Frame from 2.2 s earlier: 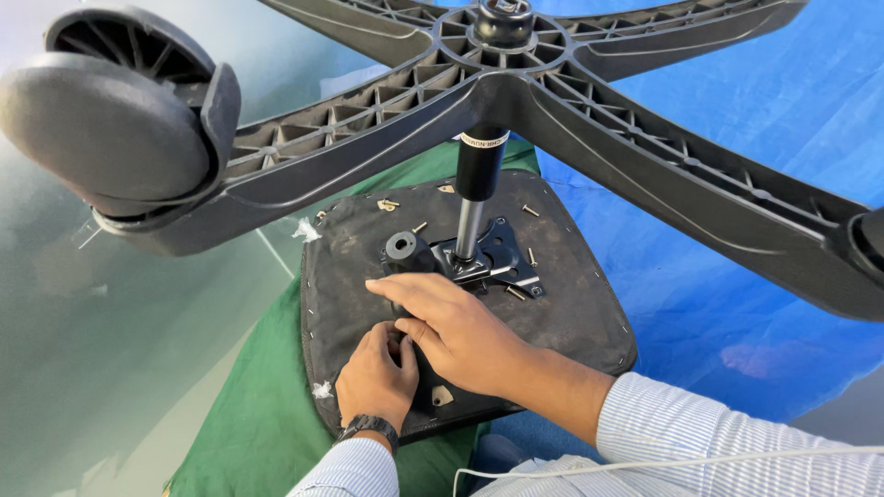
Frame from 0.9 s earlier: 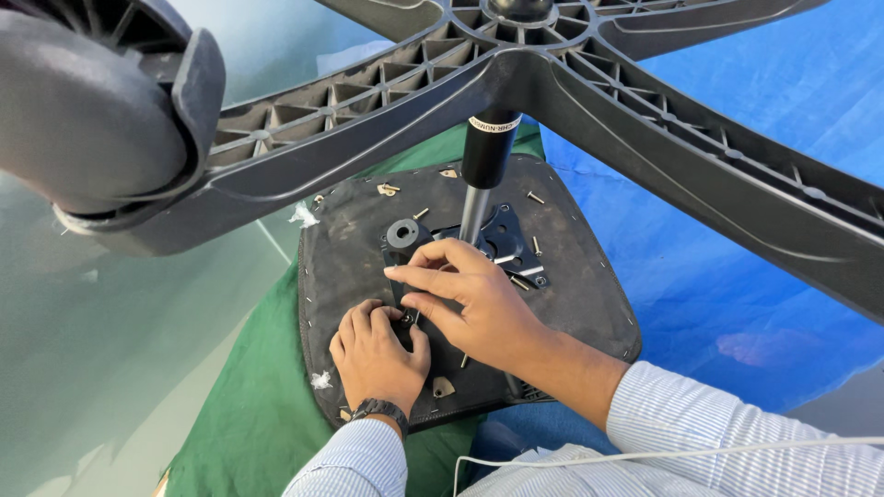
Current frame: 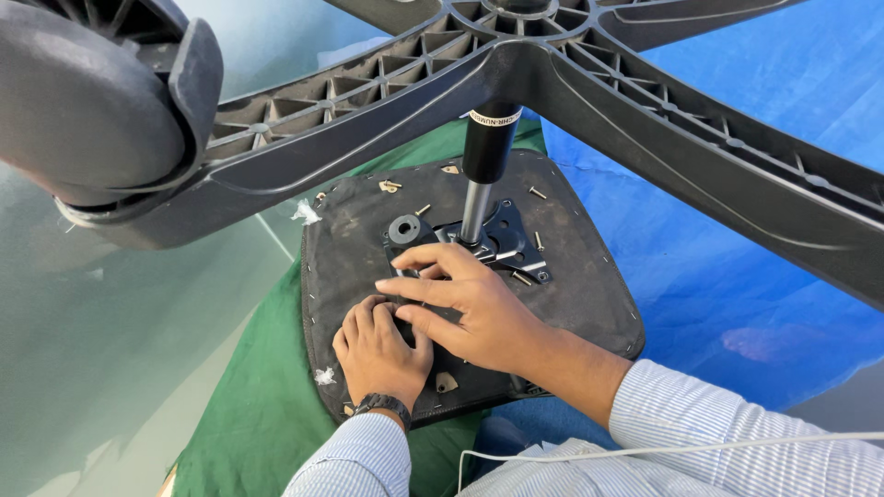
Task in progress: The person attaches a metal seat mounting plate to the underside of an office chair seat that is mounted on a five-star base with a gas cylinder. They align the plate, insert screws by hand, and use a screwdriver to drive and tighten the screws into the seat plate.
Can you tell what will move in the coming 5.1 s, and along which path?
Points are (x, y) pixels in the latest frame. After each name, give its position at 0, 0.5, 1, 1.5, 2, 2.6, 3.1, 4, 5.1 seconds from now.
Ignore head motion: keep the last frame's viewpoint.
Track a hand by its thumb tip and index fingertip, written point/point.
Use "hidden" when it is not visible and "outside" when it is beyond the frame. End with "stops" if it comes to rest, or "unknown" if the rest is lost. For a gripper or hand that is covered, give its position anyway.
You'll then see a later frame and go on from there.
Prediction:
right hand: (409, 317)/(387, 286) (411, 312)/(384, 279) (417, 301)/(388, 269) (420, 296)/(392, 260) (419, 298)/(391, 271) (418, 297)/(391, 268) (423, 295)/(395, 262) (410, 314)/(388, 287) (410, 317)/(387, 294)

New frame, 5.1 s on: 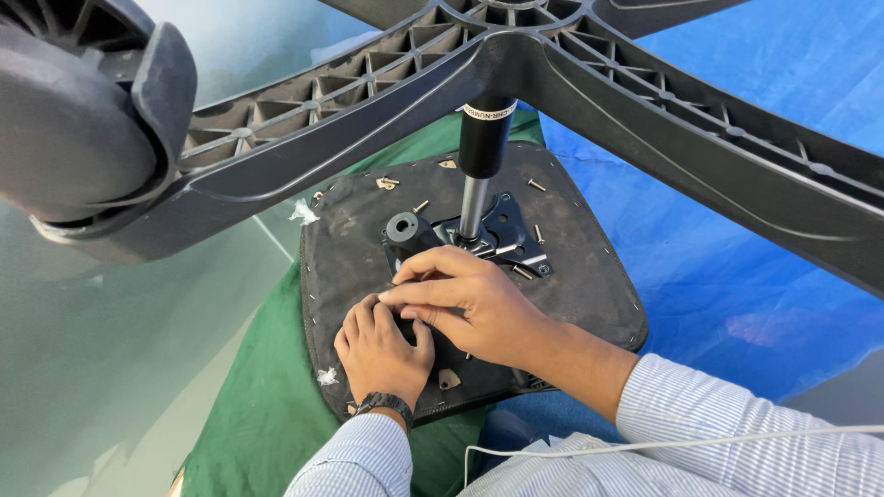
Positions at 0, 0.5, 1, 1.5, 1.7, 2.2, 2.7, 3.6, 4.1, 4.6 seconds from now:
right hand: (409, 316)/(385, 294) (408, 319)/(385, 295) (408, 321)/(388, 292) (406, 318)/(385, 296) (419, 303)/(389, 275) (418, 308)/(391, 272) (416, 313)/(391, 285) (411, 331)/(390, 289) (410, 333)/(387, 300) (414, 319)/(399, 280)

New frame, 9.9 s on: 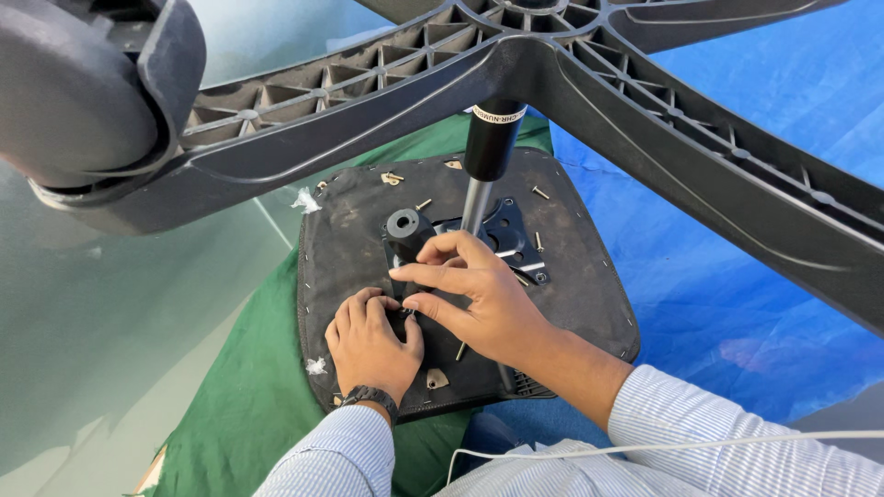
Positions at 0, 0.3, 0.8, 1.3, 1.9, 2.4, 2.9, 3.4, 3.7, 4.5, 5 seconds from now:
black-handled screwdriver: (418, 291) (417, 289) (415, 287) (450, 289) (447, 306) (442, 309) (450, 309) (468, 306) stops
right hand: (414, 308)/(397, 274) (423, 292)/(409, 248) (426, 287)/(411, 247) (447, 284)/(437, 245) (445, 309)/(429, 274) (441, 318)/(425, 284) (448, 319)/(434, 284) (463, 318)/(451, 284) stops

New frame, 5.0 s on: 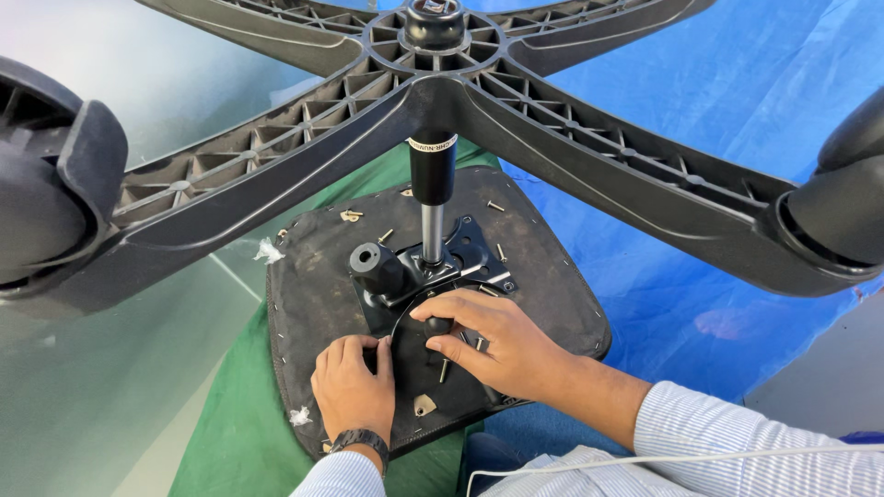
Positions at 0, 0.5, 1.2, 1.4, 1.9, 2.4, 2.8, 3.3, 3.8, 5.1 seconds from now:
left hand: (385, 343)/(372, 348) (378, 347)/(377, 339) (384, 348)/(381, 332) (385, 343)/(381, 341) (387, 343)/(373, 328) (390, 340)/(379, 347) (387, 345)/(386, 332) (393, 336)/(382, 342) (384, 315)/(376, 350) (379, 322)/(370, 334)
right hand: (432, 345)/(418, 314) (432, 343)/(418, 312) (436, 346)/(418, 313) (436, 344)/(419, 312) (439, 341)/(423, 308) (438, 340)/(422, 307) (437, 342)/(421, 309) (440, 325)/(418, 287) (438, 330)/(420, 294) (436, 339)/(415, 294)

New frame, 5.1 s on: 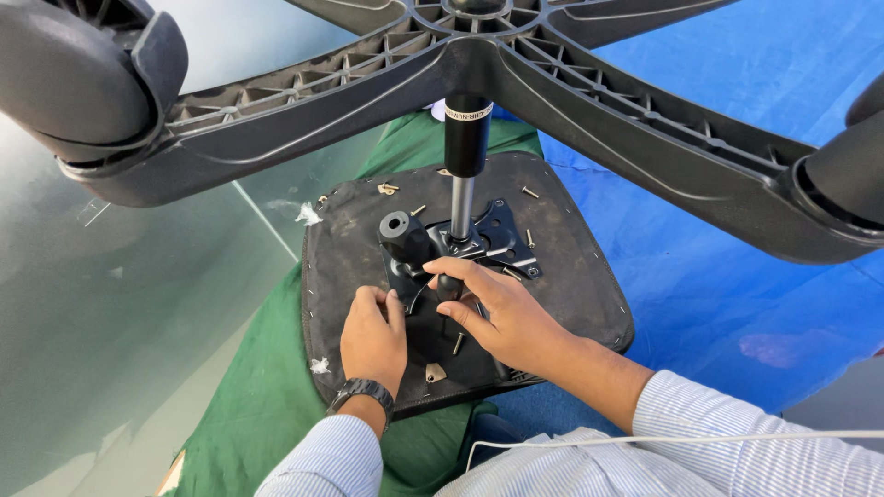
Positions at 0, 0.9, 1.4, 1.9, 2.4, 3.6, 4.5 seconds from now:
black-handled screwdriver: (447, 300) (484, 250) (539, 294) (540, 299) (567, 302) (574, 291) (571, 283)
left hand: (394, 293)/(383, 304) (465, 338)/(454, 332) (444, 320)/(437, 314) (428, 314)/(383, 290) (414, 313)/(390, 299) (407, 311)/(386, 295) (421, 314)/(388, 288)
right hand: (444, 312)/(429, 264) (471, 245)/(474, 184) (509, 297)/(513, 257) (511, 307)/(511, 276) (534, 288)/(544, 254) (536, 264)/(534, 255) (538, 251)/(536, 249)

